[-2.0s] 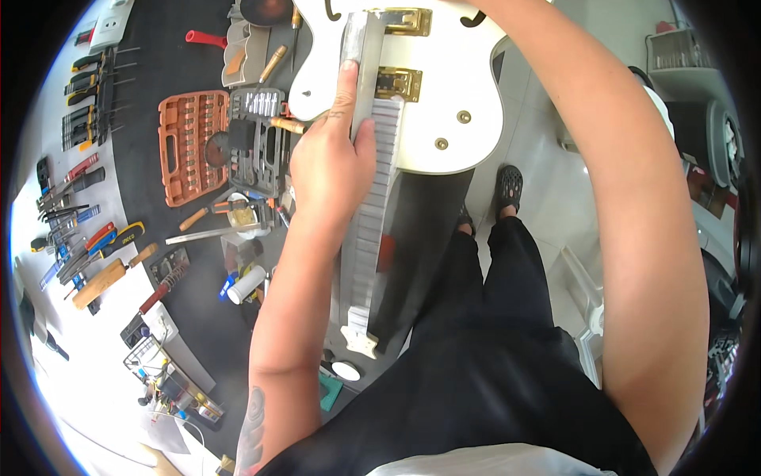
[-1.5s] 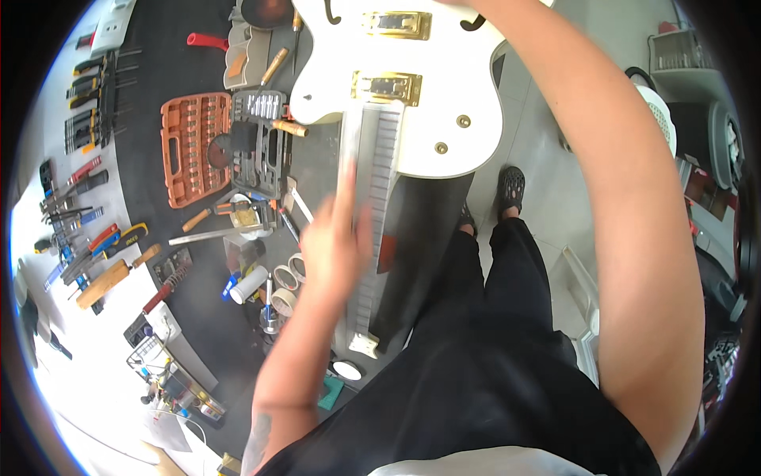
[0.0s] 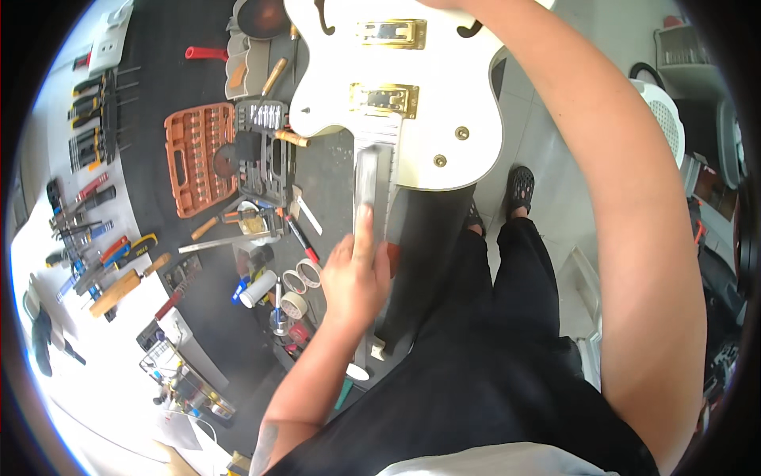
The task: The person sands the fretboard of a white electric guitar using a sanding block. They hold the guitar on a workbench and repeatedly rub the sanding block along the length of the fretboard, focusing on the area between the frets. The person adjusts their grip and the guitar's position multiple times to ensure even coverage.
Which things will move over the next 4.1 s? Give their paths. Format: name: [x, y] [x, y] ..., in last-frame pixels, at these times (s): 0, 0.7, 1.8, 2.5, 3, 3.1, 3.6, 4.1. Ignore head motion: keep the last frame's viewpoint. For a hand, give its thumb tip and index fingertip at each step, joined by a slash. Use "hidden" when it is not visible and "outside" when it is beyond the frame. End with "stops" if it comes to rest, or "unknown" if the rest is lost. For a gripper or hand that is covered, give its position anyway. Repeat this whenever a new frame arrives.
long metal sanding beam: [366, 256] [369, 242] [374, 236] [364, 209] [360, 258] [362, 203] [358, 179] [349, 253]
left hand: [381, 238]/[362, 193] [380, 231]/[364, 186] [384, 224]/[367, 171] [378, 186]/[357, 126] [369, 248]/[347, 205] [373, 180]/[350, 120] [370, 169]/[348, 107] [358, 223]/[335, 175]

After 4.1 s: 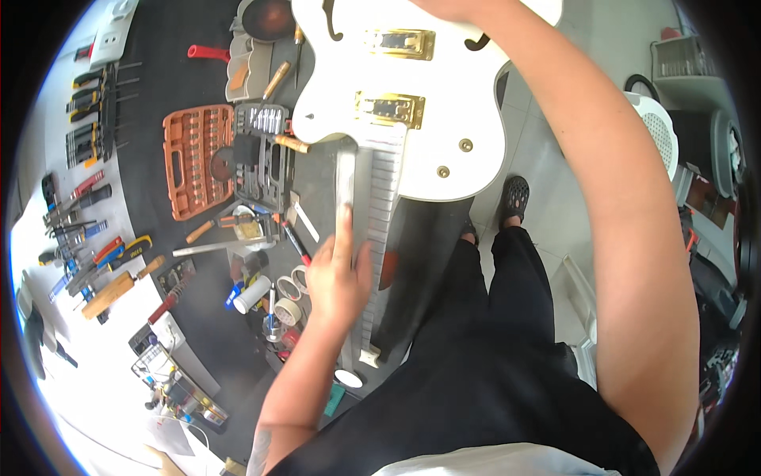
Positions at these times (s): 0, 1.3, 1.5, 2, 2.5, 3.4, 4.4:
long metal sanding beam: [350, 262] [349, 203] [347, 244] [353, 245] [361, 177] [372, 223] [373, 278]
left hand: [359, 233]/[338, 184] [364, 178]/[341, 115] [361, 229]/[340, 177] [364, 229]/[345, 180] [372, 166]/[353, 103] [384, 202]/[370, 145] [380, 251]/[375, 208]
right hand: outside outside outside outside outside outside [481, 56]/[464, 30]

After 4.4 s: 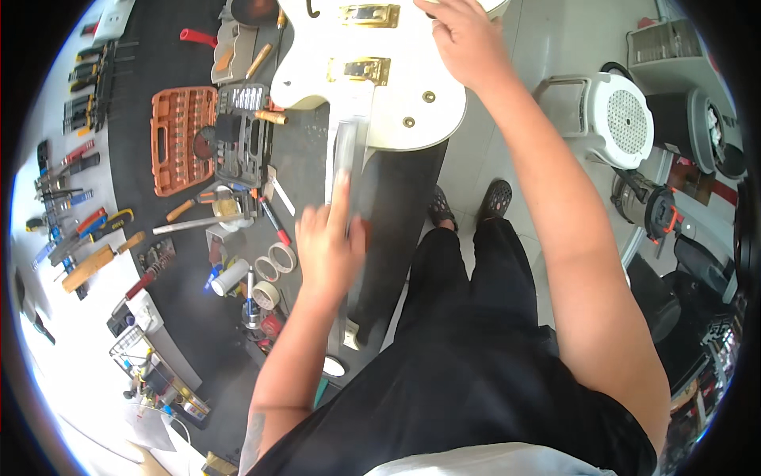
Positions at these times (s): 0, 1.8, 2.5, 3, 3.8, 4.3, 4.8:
long metal sanding beam: [344, 236] [333, 156] [316, 144] [311, 201] [320, 195] [325, 228] [337, 152]
left hand: [350, 212]/[343, 163] [345, 156]/[330, 95] [330, 140]/[309, 85] [320, 171]/[300, 114] [329, 171]/[312, 115] [338, 192]/[321, 139] [349, 145]/[332, 86]

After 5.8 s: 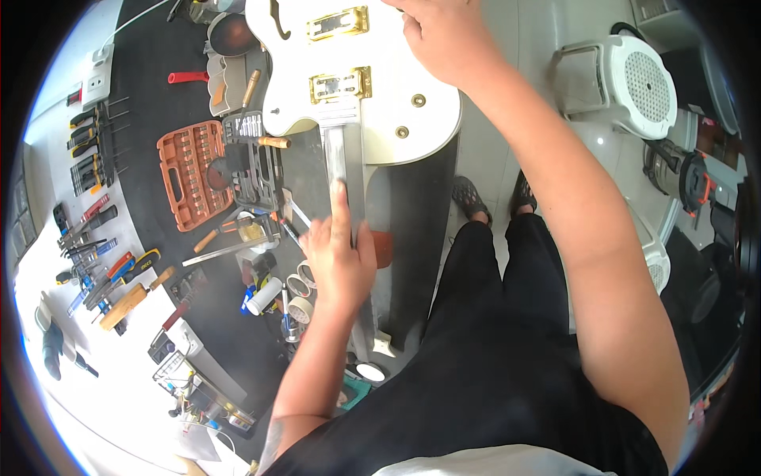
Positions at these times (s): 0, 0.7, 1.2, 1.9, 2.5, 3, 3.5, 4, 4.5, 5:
long metal sanding beam: [351, 245] [351, 231] [353, 254] [347, 228] [332, 186] [321, 154] [346, 286] [345, 288] [320, 327] [320, 327]
left hand: [360, 206]/[335, 154] [362, 201]/[335, 149] [357, 227]/[334, 176] [355, 192]/[326, 138] [344, 172]/[315, 117] [342, 133]/[309, 82] [364, 266]/[338, 230] [372, 251]/[325, 206] [534, 187]/[517, 148] unknown
right hand: [414, 16]/outside [416, 18]/outside [414, 16]/outside [417, 15]/outside [411, 12]/outside [412, 12]/outside [518, 57]/[499, 22] [657, 265]/[659, 265] [686, 197]/[686, 176] [667, 138]/[664, 128]

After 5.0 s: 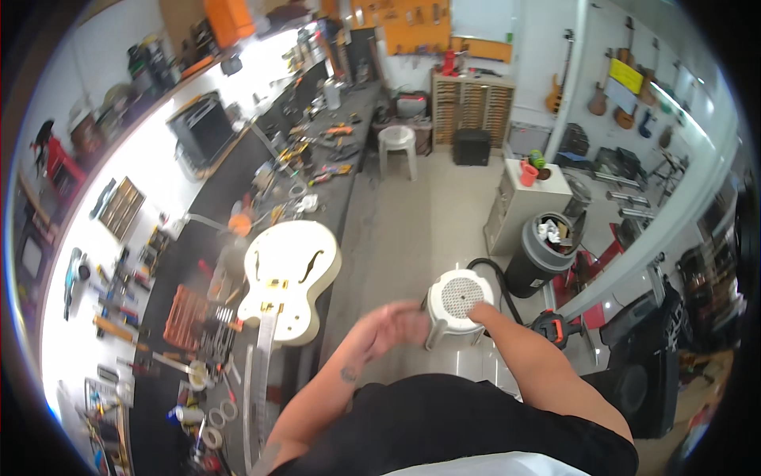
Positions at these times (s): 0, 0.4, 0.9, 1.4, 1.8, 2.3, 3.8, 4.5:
long metal sanding beam: [249, 405] [249, 405] [249, 405] [249, 405] [249, 405] [216, 386] [248, 338] [251, 335]
left hand: [362, 321]/[394, 317] [334, 394]/[322, 393] [368, 331]/[368, 324] [338, 368]/[332, 372] [295, 394]/[295, 395] [277, 380]/[275, 388] [259, 408]/[263, 425] [262, 409]/[266, 423]
right hand: [440, 322]/[444, 317] [493, 420]/[496, 422] [473, 353]/[474, 354] [379, 261]/[380, 259] [234, 339]/[225, 342] [246, 375]/[237, 398] [249, 354]/[240, 374] [251, 339]/[242, 360]

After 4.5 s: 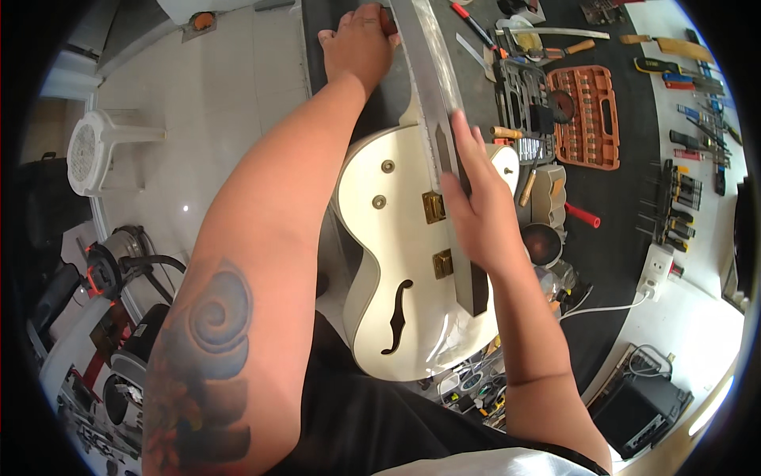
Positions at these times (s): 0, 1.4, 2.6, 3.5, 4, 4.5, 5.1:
long metal sanding beam: [449, 143] [443, 116] [447, 147] [445, 107] [443, 69] [444, 99] [460, 122]
right hand: [449, 164]/[456, 102] [441, 118]/[446, 60] [448, 148]/[452, 93] [442, 116]/[444, 60] [438, 74]/[443, 25] [442, 107]/[450, 51] [452, 130]/[459, 72]

